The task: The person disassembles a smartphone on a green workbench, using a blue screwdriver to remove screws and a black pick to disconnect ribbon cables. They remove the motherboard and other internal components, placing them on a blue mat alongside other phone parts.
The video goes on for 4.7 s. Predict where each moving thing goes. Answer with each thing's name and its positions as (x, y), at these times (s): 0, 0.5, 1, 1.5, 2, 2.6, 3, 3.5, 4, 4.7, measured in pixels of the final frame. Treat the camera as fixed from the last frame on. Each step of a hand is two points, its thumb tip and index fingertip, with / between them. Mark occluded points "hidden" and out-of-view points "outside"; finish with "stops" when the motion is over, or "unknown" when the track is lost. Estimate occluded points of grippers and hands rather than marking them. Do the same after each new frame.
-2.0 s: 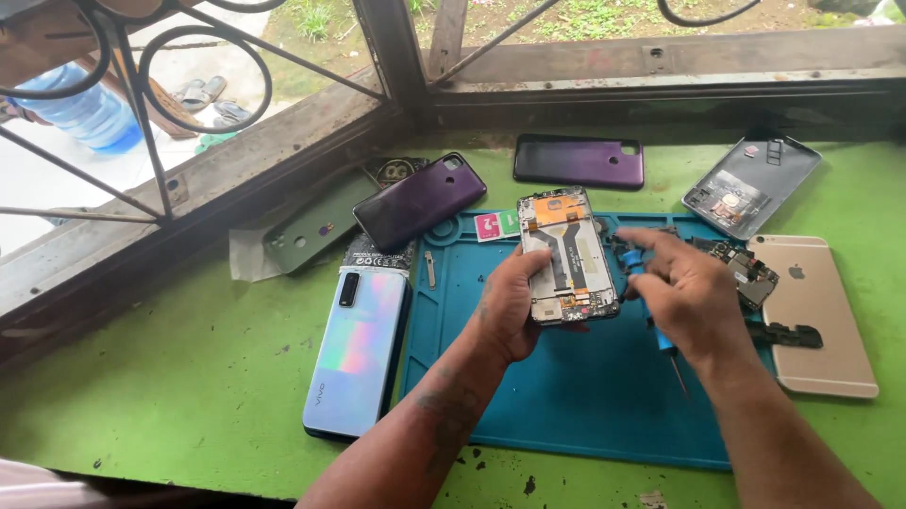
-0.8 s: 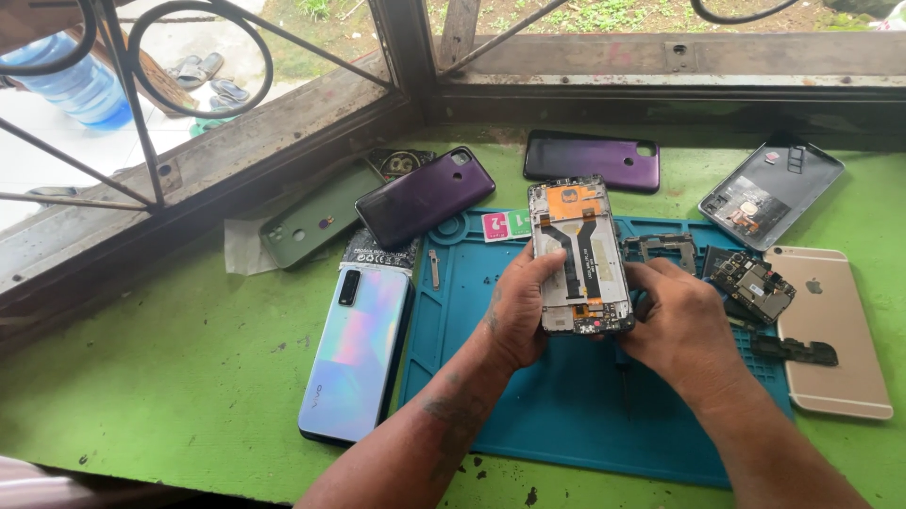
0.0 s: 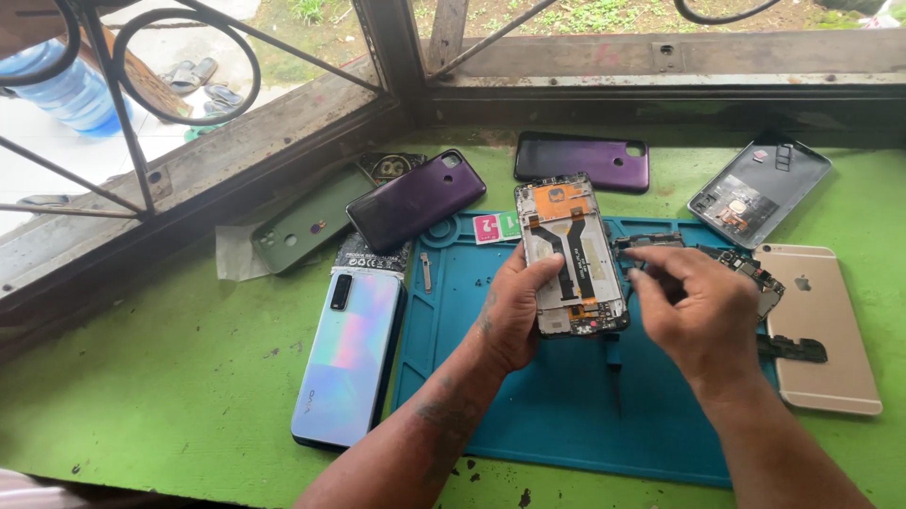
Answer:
opened smartphone chassis with ribbon cables: (571, 256) (535, 238) (547, 245) (548, 245) (547, 245) (544, 243) (544, 243) (547, 243) (547, 242) (542, 229)
thin black pry pick: hidden (632, 290) (632, 290) (632, 290) (632, 290) (633, 292) (632, 294) (630, 295) (687, 230) (666, 232)
left hand: (561, 257)/(562, 237) (529, 243)/(525, 213) (544, 249)/(541, 221) (545, 248)/(542, 222) (542, 246)/(538, 222) (539, 245)/(534, 218) (540, 244)/(536, 218) (541, 245)/(538, 220) (542, 244)/(538, 219) (535, 244)/(528, 208)
right hand: (637, 275)/(634, 252) (735, 247)/(735, 240) (652, 285)/(642, 261) (659, 279)/(645, 259) (646, 299)/(635, 284) (649, 299)/(643, 284) (656, 300)/(643, 289) (657, 304)/(648, 291) (694, 226)/(694, 222) (663, 228)/(692, 188)

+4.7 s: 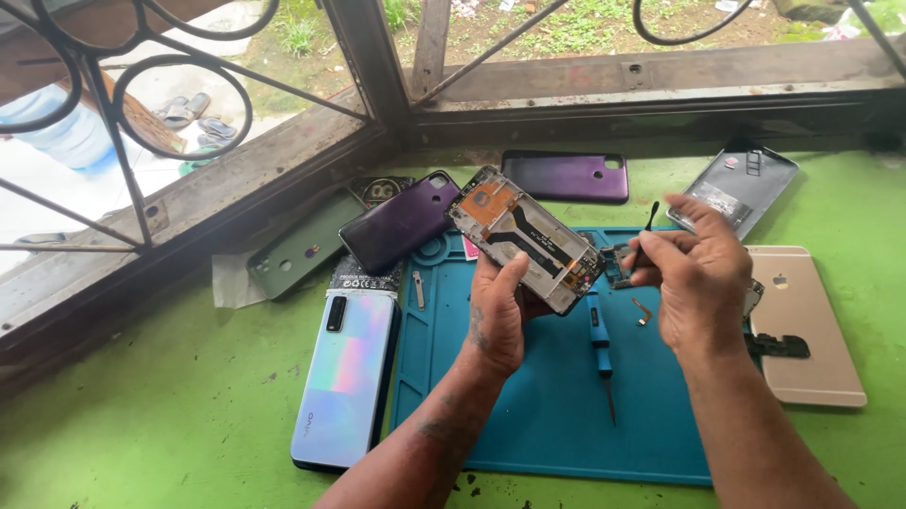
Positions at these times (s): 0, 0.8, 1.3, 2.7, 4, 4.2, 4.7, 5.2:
opened smartphone chassis with ribbon cables: (527, 240) (564, 239) (619, 325) (584, 352) (582, 356) (582, 359) (582, 363) (586, 366)
thin black pry pick: (643, 238) hidden hidden (651, 243) (634, 249) (631, 251) (630, 255) (626, 259)
left hand: (520, 256)/(513, 221) (531, 276)/(546, 328) (550, 268)/(597, 300) (589, 302)/(603, 294) (602, 304)/(606, 310) (604, 304)/(606, 313) stops
right hand: (641, 234)/(665, 195) (644, 229)/(639, 233) (655, 259)/(651, 267) (640, 244)/(654, 210) (631, 248)/(645, 210) (626, 252)/(639, 212) (619, 254)/(628, 214) (615, 258)/(622, 226)

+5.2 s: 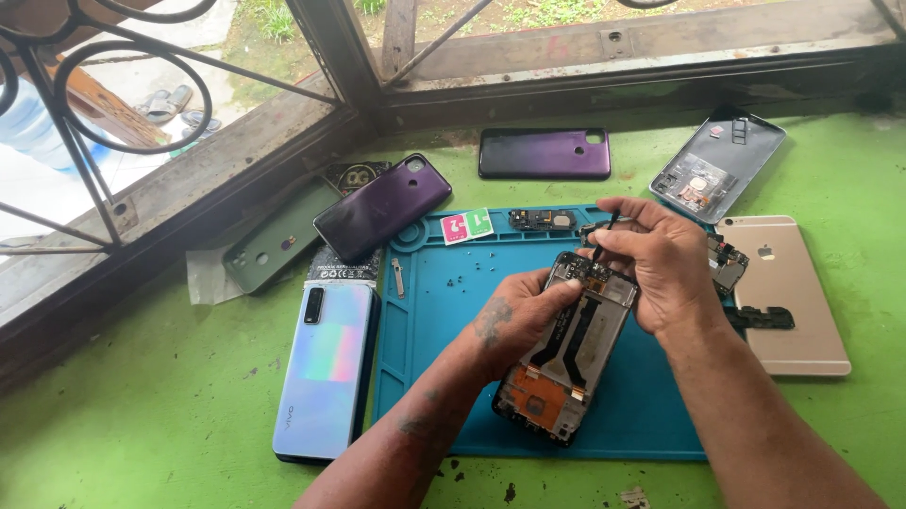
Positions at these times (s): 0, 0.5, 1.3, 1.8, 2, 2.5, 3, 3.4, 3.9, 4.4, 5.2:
left hand: (588, 283)/(590, 298) (568, 268)/(580, 283) (560, 262)/(581, 277) (559, 263)/(579, 277) (559, 263)/(580, 278) (558, 264)/(581, 273) (564, 260)/(581, 273) (570, 269)/(579, 281) (574, 283)/(581, 282) (578, 286)/(585, 283) (584, 294)/(589, 290)
right hand: (594, 237)/(600, 203) (609, 226)/(620, 191) (600, 228)/(613, 194) (608, 225)/(621, 191) (605, 226)/(618, 192) (603, 228)/(616, 194) (594, 232)/(607, 194) (606, 224)/(623, 188) (605, 228)/(620, 191) (607, 227)/(618, 192) (596, 235)/(599, 202)

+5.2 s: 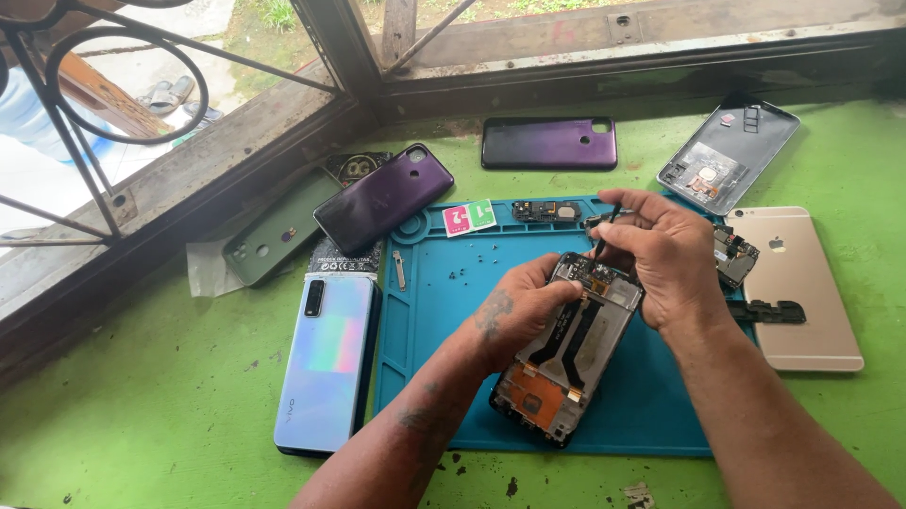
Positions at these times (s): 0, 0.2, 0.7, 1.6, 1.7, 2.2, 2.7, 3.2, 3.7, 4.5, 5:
opened smartphone chassis with ribbon cables: (568, 349) (568, 350) (567, 347) (555, 332) (540, 310) (523, 291) (524, 288) (520, 286) (561, 346) stops
blue screwdriver: hidden hidden hidden hidden (595, 325) (595, 325) (595, 325) (595, 289) (710, 214) (645, 245) (641, 243)
thin black pry pick: (606, 232) (606, 232) (606, 231) (645, 214) (648, 226) hidden hidden hidden hidden hidden hidden
left hand: (588, 287)/(594, 282) (589, 288)/(594, 284) (587, 284)/(592, 280) (560, 264)/(562, 265) (541, 245)/(536, 249) (516, 233)/(522, 219) (515, 231)/(522, 218) (507, 226)/(514, 211) (580, 282)/(583, 278) stops
right hand: (601, 227)/(605, 192) (601, 228)/(606, 193) (602, 228)/(604, 190) (644, 200)/(655, 167) (643, 206)/(644, 178) (611, 279)/(590, 255) (588, 299)/(584, 287) (583, 304)/(572, 258) (716, 208)/(751, 151) (634, 241)/(681, 197) (631, 242)/(680, 195)

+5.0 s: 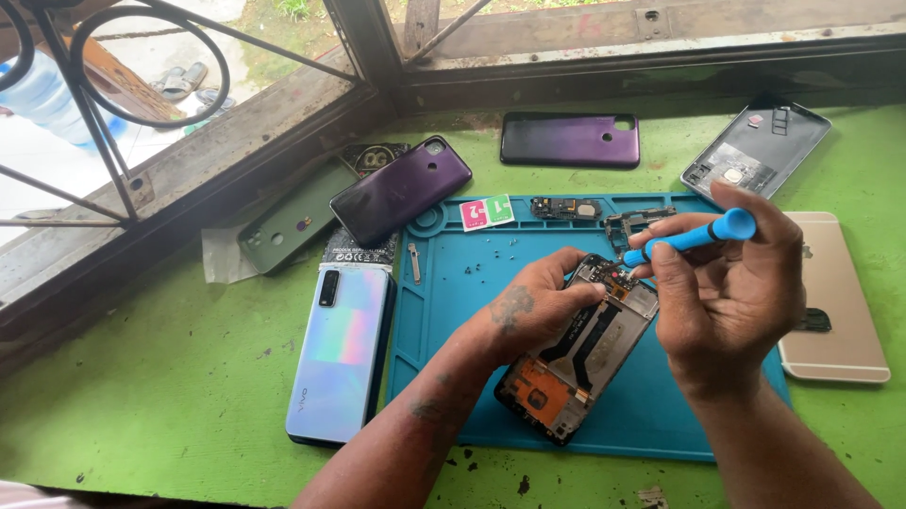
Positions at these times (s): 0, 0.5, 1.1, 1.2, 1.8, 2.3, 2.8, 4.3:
blue screwdriver: (679, 242) (656, 249) (657, 243) (655, 242) (653, 235) (653, 238) (651, 234) (642, 236)
left hand: (604, 286)/(606, 278) (602, 286)/(604, 278) (602, 310)/(601, 276) stops
right hand: (662, 241)/(718, 194) (640, 247)/(695, 188) (641, 235)/(690, 199) (642, 236)/(687, 194) (641, 236)/(681, 178) (647, 229)/(678, 187) (654, 226)/(694, 170) (639, 225)/(672, 192)

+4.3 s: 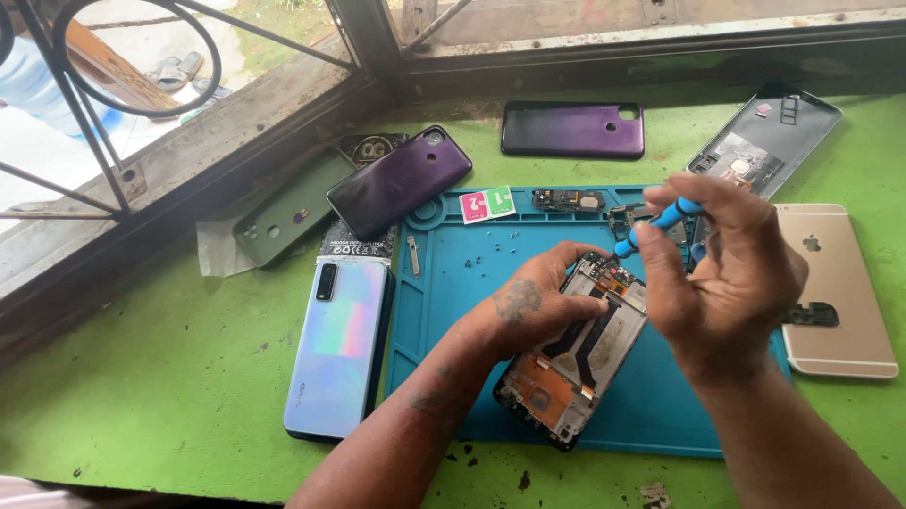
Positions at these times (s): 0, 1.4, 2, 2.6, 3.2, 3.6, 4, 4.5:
opened smartphone chassis with ribbon cables: (573, 351) (577, 350) (577, 350) (578, 350) (588, 348) stops
blue screwdriver: (651, 229) (652, 231) (662, 223) (669, 224) (742, 227) (765, 222) (783, 210) (775, 232)
left hand: (604, 306)/(607, 258) (601, 305)/(606, 251) (603, 307)/(606, 251) (602, 307)/(611, 252) (613, 313)/(622, 281) (615, 317)/(627, 286) stops
right hand: (647, 218)/(682, 183) (649, 218)/(672, 191) (679, 214)/(731, 141) (685, 215)/(743, 139) (775, 209)/(863, 127) (809, 208)/outside (833, 186)/outside (793, 178)/(819, 120)

